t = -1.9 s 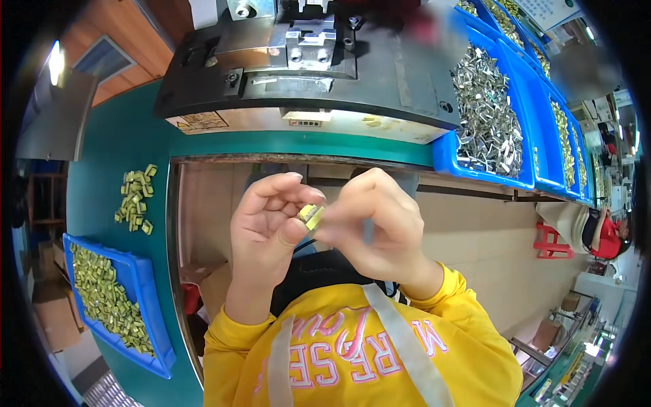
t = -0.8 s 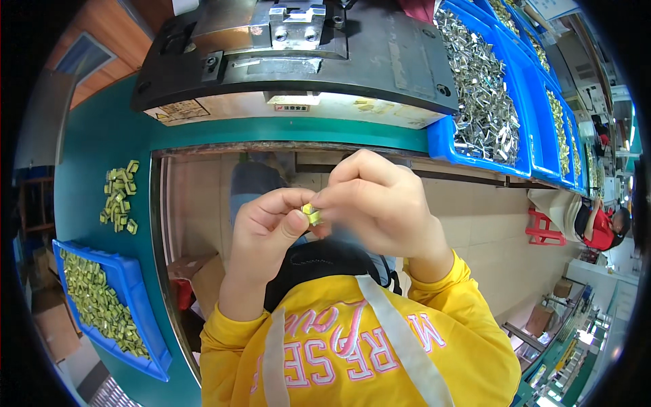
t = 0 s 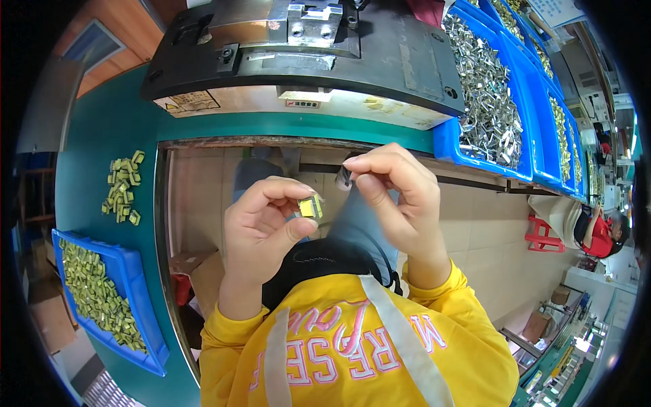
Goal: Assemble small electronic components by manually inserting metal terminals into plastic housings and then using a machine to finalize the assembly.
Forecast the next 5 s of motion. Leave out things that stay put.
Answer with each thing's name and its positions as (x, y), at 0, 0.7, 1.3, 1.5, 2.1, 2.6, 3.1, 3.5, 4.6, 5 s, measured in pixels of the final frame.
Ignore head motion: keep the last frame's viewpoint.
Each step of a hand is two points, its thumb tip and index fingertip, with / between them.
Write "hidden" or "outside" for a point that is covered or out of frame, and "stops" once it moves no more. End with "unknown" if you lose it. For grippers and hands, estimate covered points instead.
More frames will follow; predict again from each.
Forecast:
small yellow transformer component: (310, 208) (161, 197) (99, 192) stops
small yellow transformer component: hidden hidden hidden hidden (122, 236) (295, 177) (308, 197) (319, 203) (321, 213) (318, 207)
U-shaped metal clip: (345, 176) hidden hidden hidden (315, 204) hidden hidden hidden hidden hidden
left hand: (314, 227)/(305, 190) (108, 197)/(96, 189) (100, 279)/(92, 271) (105, 280)/(95, 276) (107, 242)/(108, 218) (259, 163)/(301, 166) (275, 177)/(319, 177) (290, 188)/(330, 185) (295, 199)/(329, 200) (290, 195)/(324, 195)
right hand: (362, 177)/(355, 165) (346, 195)/(343, 190) (343, 188)/(343, 182) (348, 188)/(349, 182) (330, 197)/(323, 190) (339, 205)/(337, 183) (333, 216)/(333, 190) (327, 215)/(334, 205) (333, 207)/(333, 199) (332, 207)/(331, 196)

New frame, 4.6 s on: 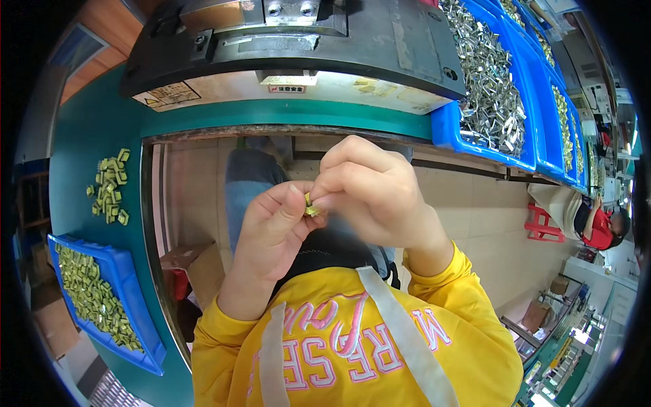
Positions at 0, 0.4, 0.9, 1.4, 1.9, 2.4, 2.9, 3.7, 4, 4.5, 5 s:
small yellow transformer component: (310, 206) (307, 199) (300, 202) (290, 193) (284, 192) (284, 184) (279, 182) (301, 192) stops
U-shaped metal clip: hidden hidden hidden hidden hidden hidden (468, 110) (384, 171) (380, 175) (390, 187) (375, 167)
left hand: (282, 191)/(320, 191) (277, 187)/(314, 186) (271, 191)/(309, 193) (264, 184)/(292, 173) (266, 181)/(281, 175) (270, 181)/(280, 164) (272, 183)/(284, 159) (301, 201)/(304, 176) stops
right hand: (324, 198)/(323, 190) (322, 199)/(321, 187) (307, 210)/(319, 174) (489, 104)/(490, 94) (475, 88)/(474, 77) (490, 81)/(493, 79) (462, 134)/(475, 86) (372, 197)/(385, 129) (368, 199)/(379, 147) (391, 224)/(397, 155) (368, 189)/(380, 148)

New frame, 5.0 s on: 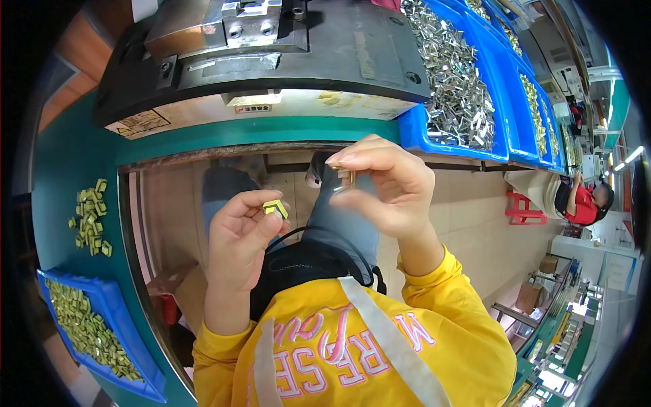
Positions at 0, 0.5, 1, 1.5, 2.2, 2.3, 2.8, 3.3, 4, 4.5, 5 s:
small yellow transformer component: (275, 210) (276, 209) (273, 211) (278, 210) (284, 212) (283, 211) (287, 215) (287, 216) (288, 218) (297, 219) (291, 212)
U-shaped metal clip: (346, 179) (333, 179) (337, 184) (337, 180) (329, 203) (322, 209) (304, 214) (301, 216) (300, 218) (293, 218) (291, 216)
left hand: (277, 220)/(275, 194) (277, 218)/(276, 194) (272, 219)/(273, 196) (273, 216)/(276, 194) (278, 218)/(283, 195) (278, 218)/(283, 195) (282, 220)/(288, 198) (280, 215)/(289, 198) (285, 218)/(289, 198) (308, 228)/(288, 191) (299, 219)/(285, 190)
right hand: (341, 201)/(349, 160) (326, 194)/(331, 162) (321, 199)/(328, 168) (328, 193)/(334, 170) (318, 222)/(320, 189) (314, 228)/(312, 194) (302, 238)/(294, 198) (302, 235)/(292, 202) (297, 236)/(297, 199) (304, 223)/(296, 204) (312, 226)/(300, 200)

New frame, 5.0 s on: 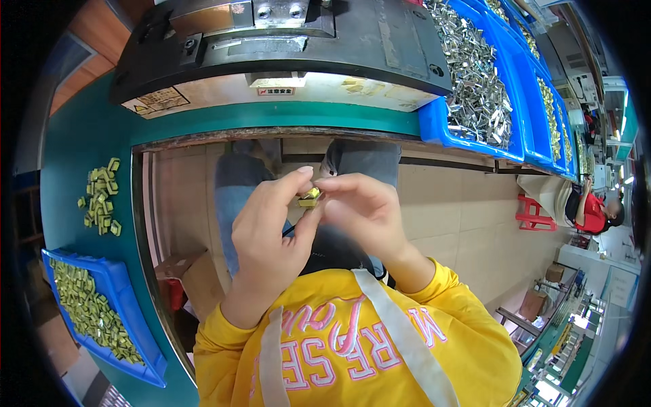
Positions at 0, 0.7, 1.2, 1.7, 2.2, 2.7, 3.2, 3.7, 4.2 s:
small yellow transformer component: (309, 196) (319, 207) (323, 208) (309, 201) (309, 203) (305, 36) (290, 15) stops
U-shaped metal clip: (309, 200) (319, 206) (322, 207) (308, 201) (308, 202) hidden hidden hidden hidden
left hand: (317, 205)/(305, 173) (322, 214)/(316, 188) (323, 216)/(316, 194) (308, 211)/(303, 184) (297, 210)/(292, 174) (280, 204)/(270, 175) (275, 206)/(267, 182) (271, 203)/(263, 179) (269, 202)/(260, 179)
right hand: (329, 212)/(319, 185) (337, 199)/(325, 199) (340, 202)/(326, 200) (329, 222)/(331, 188) (311, 215)/(310, 186) (313, 50)/(323, 32) (296, 12)/(320, 14) (300, 8)/(312, 5) (294, 4)/(323, 16)

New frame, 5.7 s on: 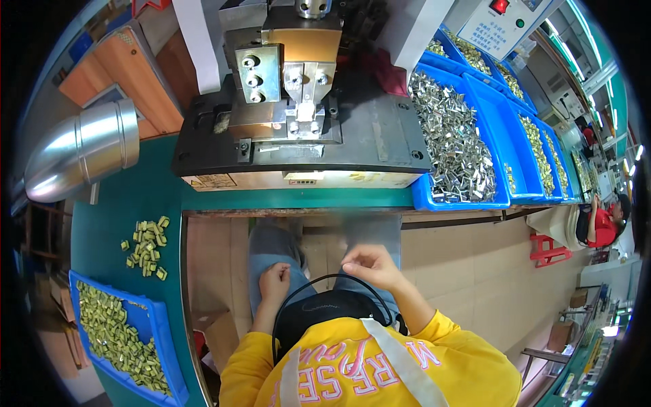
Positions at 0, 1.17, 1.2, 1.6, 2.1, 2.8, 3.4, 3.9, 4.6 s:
small yellow transformer component: (305, 112) (305, 112) (305, 112) (305, 112) (307, 112) (513, 166) hidden hidden hidden
left hand: (286, 269)/(286, 266) (288, 268)/(288, 266) (288, 268)/(288, 266) (288, 267)/(288, 263) (287, 268)/(286, 264) (255, 281)/(255, 276) (126, 337)/(120, 329) (130, 332)/(122, 325) (296, 248)/(294, 225)
right hand: (344, 266)/(344, 264) (341, 268)/(338, 266) (342, 267)/(339, 265) (335, 184)/(333, 165) (303, 128)/(306, 115) (510, 165)/(517, 166) (509, 153)/(511, 148) (446, 173)/(445, 163) (310, 254)/(309, 239)

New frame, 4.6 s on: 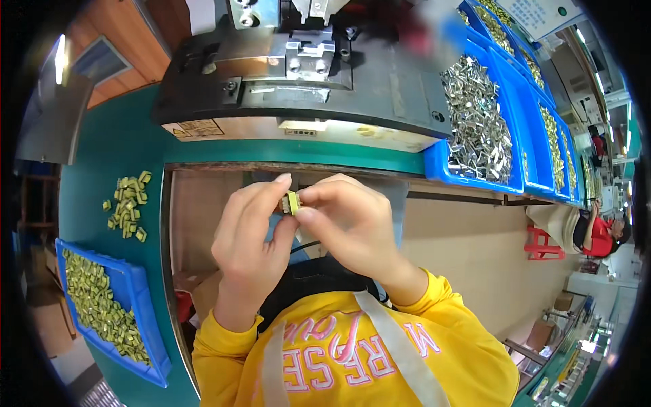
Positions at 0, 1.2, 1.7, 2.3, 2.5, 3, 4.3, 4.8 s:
small yellow transformer component: (291, 202) (293, 227) (299, 229) (208, 228) (184, 227) (139, 225) hidden hidden
small yellow transformer component: hidden hidden hidden hidden hidden hidden (229, 187) (239, 196)
left hand: (287, 209)/(286, 182) (283, 236)/(285, 185) (286, 236)/(288, 193) (133, 202)/(123, 197) (122, 220)/(112, 217) (113, 297)/(102, 290) (204, 187)/(232, 169) (211, 194)/(239, 174)
right hand: (304, 217)/(304, 199) (323, 217)/(316, 203) (313, 227)/(304, 222) (309, 220)/(296, 198) (314, 227)/(303, 211) (324, 227)/(316, 215) (575, 346)/(526, 375) (571, 322)/(518, 357)

